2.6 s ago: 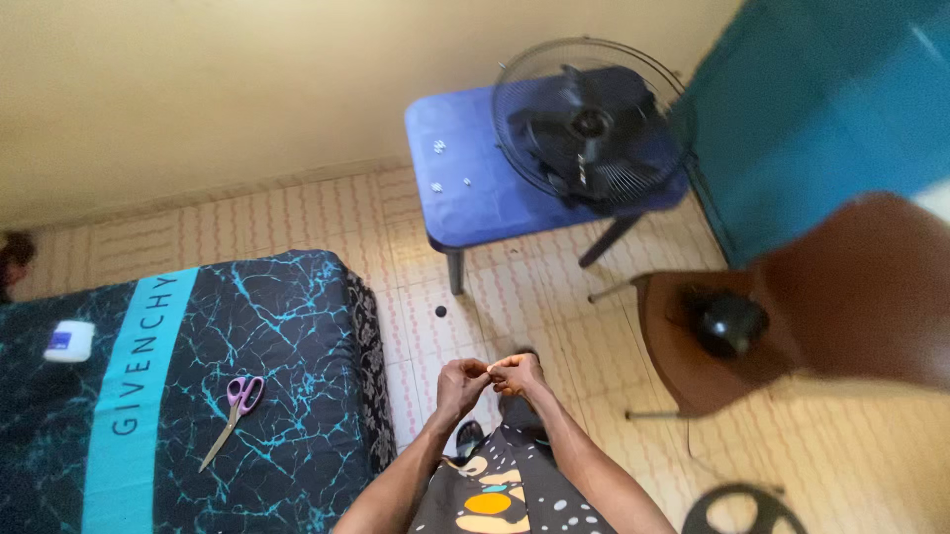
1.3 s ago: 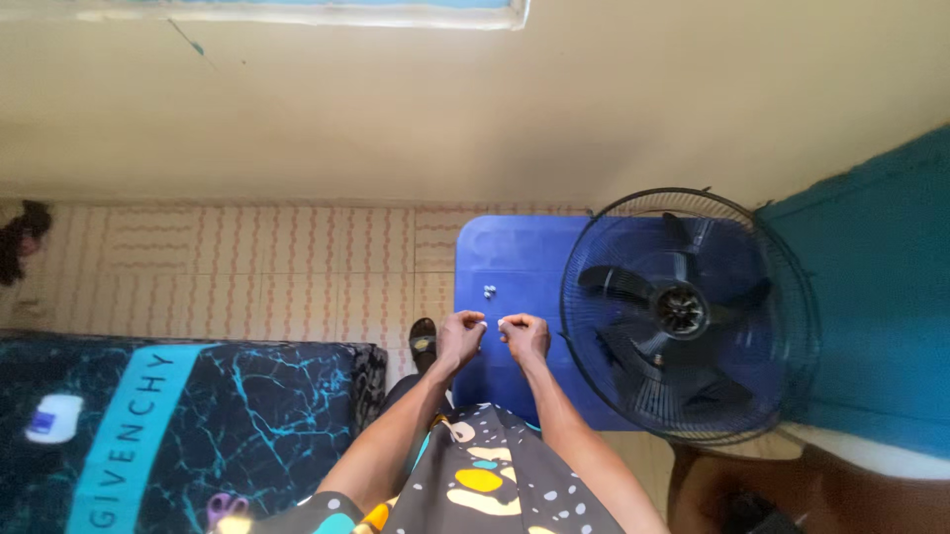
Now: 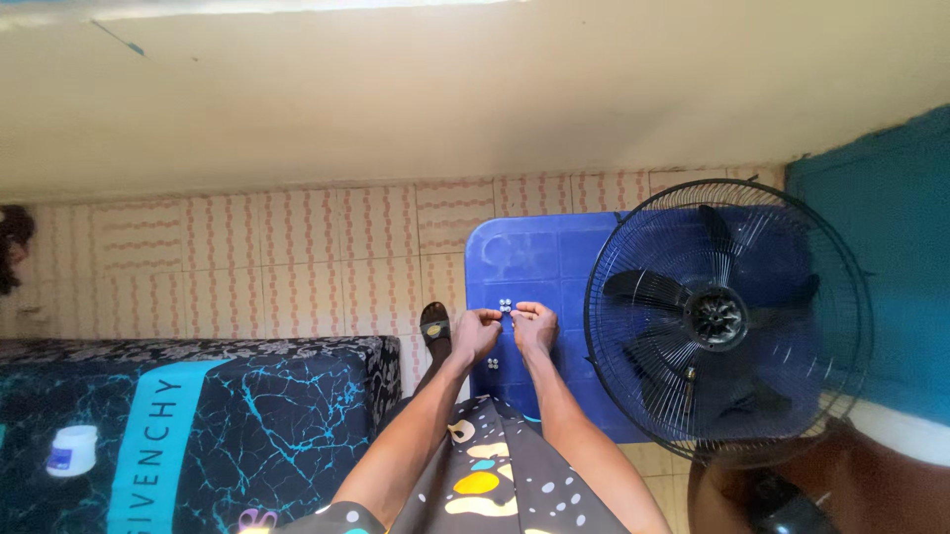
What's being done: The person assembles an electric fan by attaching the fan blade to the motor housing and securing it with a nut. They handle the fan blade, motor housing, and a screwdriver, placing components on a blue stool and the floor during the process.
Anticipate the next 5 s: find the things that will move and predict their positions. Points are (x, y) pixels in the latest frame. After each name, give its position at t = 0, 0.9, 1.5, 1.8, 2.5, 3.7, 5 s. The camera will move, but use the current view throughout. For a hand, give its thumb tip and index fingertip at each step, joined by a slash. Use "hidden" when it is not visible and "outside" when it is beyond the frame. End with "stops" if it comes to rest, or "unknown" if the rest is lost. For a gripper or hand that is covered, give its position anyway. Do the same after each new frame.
left hand: (497, 325)/(498, 316) (500, 324)/(501, 312) (501, 324)/(502, 311) (499, 325)/(499, 310) (494, 321)/(494, 303) (518, 361)/(518, 357) outside
right hand: (513, 313)/(517, 307) (515, 313)/(519, 305) (516, 312)/(520, 305) (530, 320)/(530, 312) (533, 339)/(533, 331) (541, 363)/(540, 357) outside

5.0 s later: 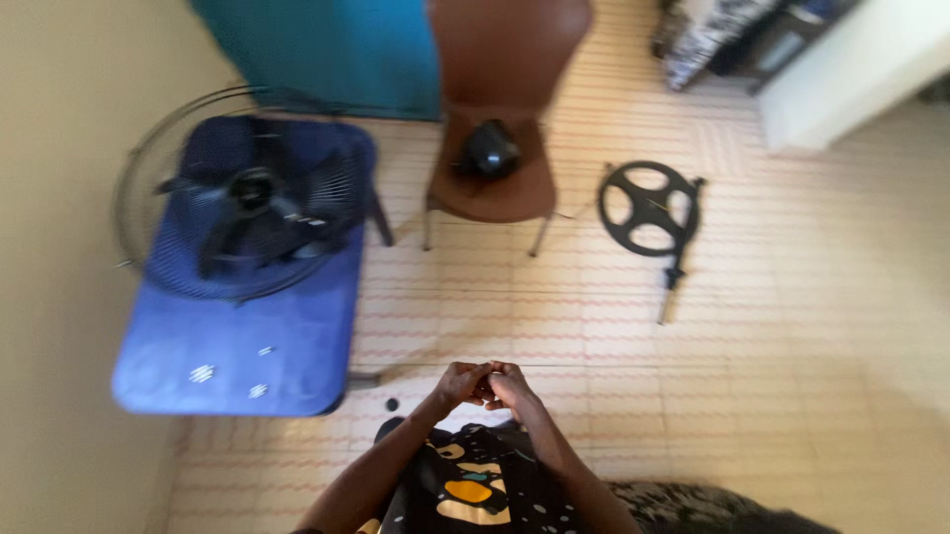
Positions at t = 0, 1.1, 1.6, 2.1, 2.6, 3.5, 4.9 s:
left hand: (488, 363)/(493, 380) (729, 266)/(717, 278) (775, 203)/(765, 216) (846, 168)/(839, 182) (863, 159)/(862, 175) (848, 188)/(839, 202) (740, 214)/(743, 217)
right hand: (483, 374)/(477, 375) (723, 263)/(719, 263) (766, 205)/(758, 208) (834, 169)/(829, 175) (871, 164)/(861, 169) (869, 169)/(862, 169) (745, 193)/(742, 198)

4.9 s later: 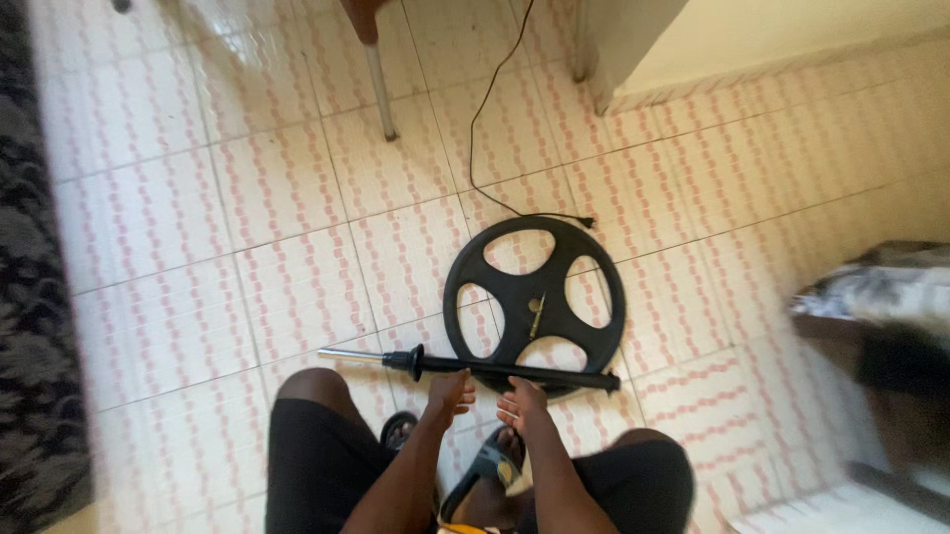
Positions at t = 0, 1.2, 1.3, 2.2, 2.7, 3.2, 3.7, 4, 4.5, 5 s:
black fan stand pole with silver tip: (475, 369) (378, 336) (366, 371) outside outside outside hidden hidden hidden hidden
left hand: (469, 369)/(471, 378) (292, 326)/(330, 323) (201, 335)/(248, 324) outside outside outside outside outside outside outside
right hand: (512, 373)/(511, 377) (577, 314)/(534, 333) (581, 333)/(532, 345) (403, 159)/(342, 219) outside outside outside outside outside outside

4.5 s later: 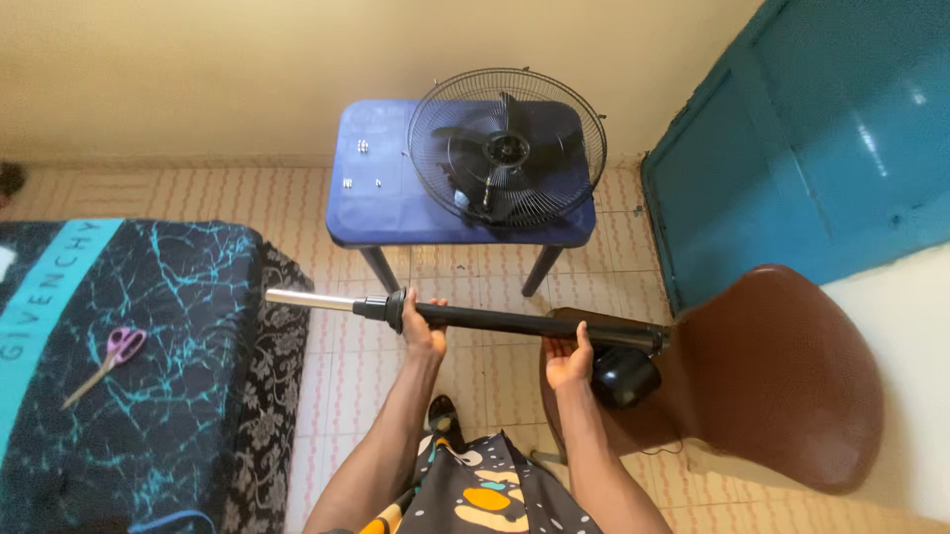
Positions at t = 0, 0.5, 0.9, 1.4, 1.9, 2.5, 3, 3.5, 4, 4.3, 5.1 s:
black fan stand pole with silver tip: (468, 317) (458, 222) (485, 133) (496, 104) (486, 79) (486, 79) (486, 79) (486, 79) hidden hidden hidden
left hand: (410, 291)/(419, 299) (428, 219)/(437, 230) (448, 141)/(454, 154) (455, 129)/(466, 142) (464, 134)/(469, 155) (503, 153)/(506, 167) (504, 165)/(503, 180) (527, 285)/(520, 301) (572, 520)/(551, 525) outside outside
right hand: (586, 322)/(568, 322) (578, 247)/(574, 252) (565, 162)/(562, 171) (561, 142)/(552, 153) (547, 153)/(542, 166) (526, 165)/(522, 174) (506, 181)/(496, 184) (526, 300)/(512, 293) (569, 518)/(555, 503) outside outside

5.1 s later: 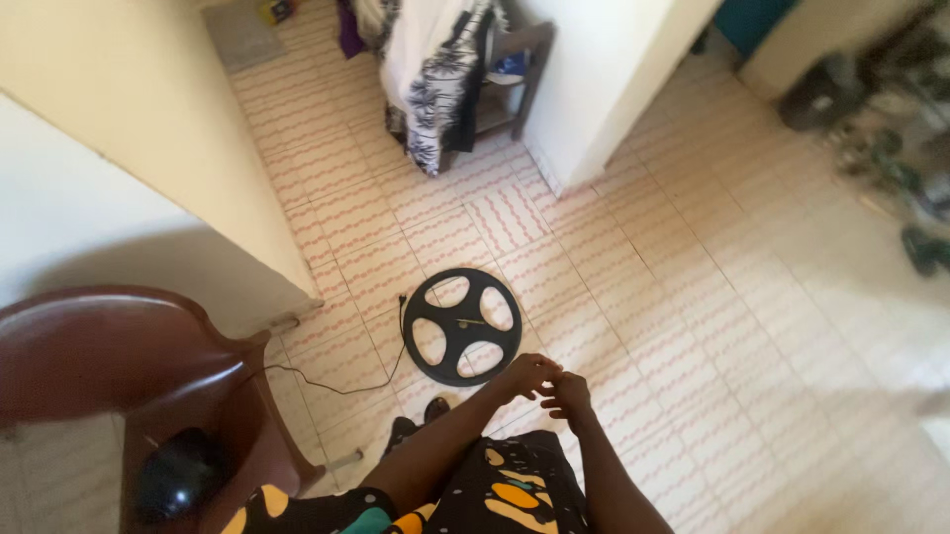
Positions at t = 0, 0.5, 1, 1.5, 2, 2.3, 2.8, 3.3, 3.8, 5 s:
round black four-spoke fan base: (462, 325) (462, 325) (462, 325) (462, 325) (462, 325) (462, 325) (462, 325) (518, 334) (518, 342) (536, 358)
small yellow screwdriver: (472, 322) (472, 322) (472, 322) (472, 322) (472, 322) (518, 332) (494, 343) (479, 345) (479, 345) hidden
left hand: (559, 366)/(559, 368) (565, 307)/(562, 311) (575, 317)/(572, 323) (549, 335)/(549, 336) (529, 336)/(519, 336) (525, 336)/(518, 339) (495, 337)/(491, 337) (503, 342)/(494, 341) (506, 334)/(500, 345) (527, 365)/(529, 379)
right hand: (551, 376)/(544, 377) (579, 322)/(575, 327) (581, 323)/(580, 330) (549, 336)/(551, 335) (525, 335)/(529, 331) (525, 336)/(530, 334) (524, 339)/(525, 337) (531, 333)/(541, 324) (529, 327)/(536, 330) (557, 328)/(559, 328)

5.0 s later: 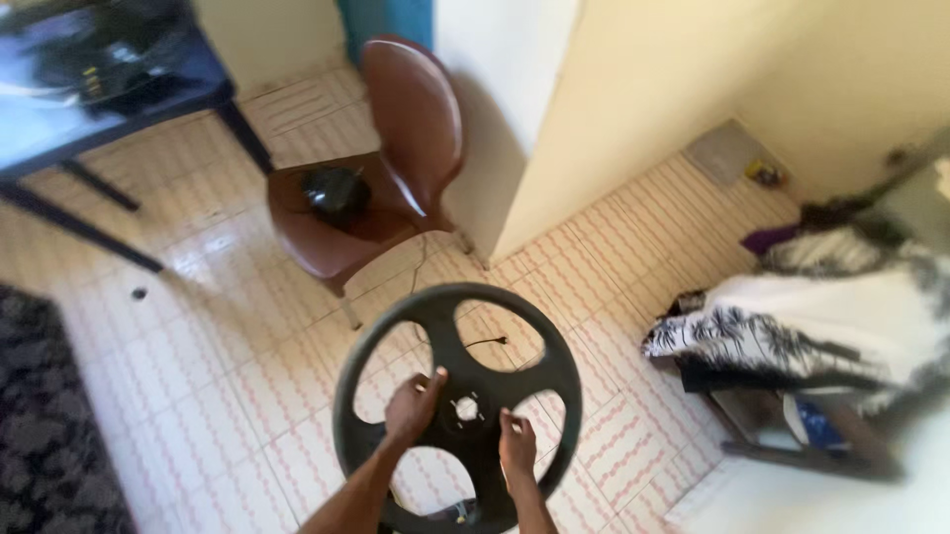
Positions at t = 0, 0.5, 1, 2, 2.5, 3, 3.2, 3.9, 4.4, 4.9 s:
round black four-spoke fan base: (465, 408) (284, 321) (101, 248) outside outside outside outside outside stops
left hand: (443, 372)/(431, 389) (242, 318)/(254, 334) (52, 255)/(74, 278) outside outside outside outside outside (97, 159)/(108, 165) (122, 210)/(130, 216)
right hand: (505, 414)/(509, 423) (396, 345)/(406, 352) (257, 271)/(272, 273) (132, 32)/(140, 46) outside/(117, 20) (139, 6)/(127, 30) (141, 9)/(139, 45) (184, 128)/(196, 135) (136, 166)/(137, 167) (124, 222)/(127, 219)

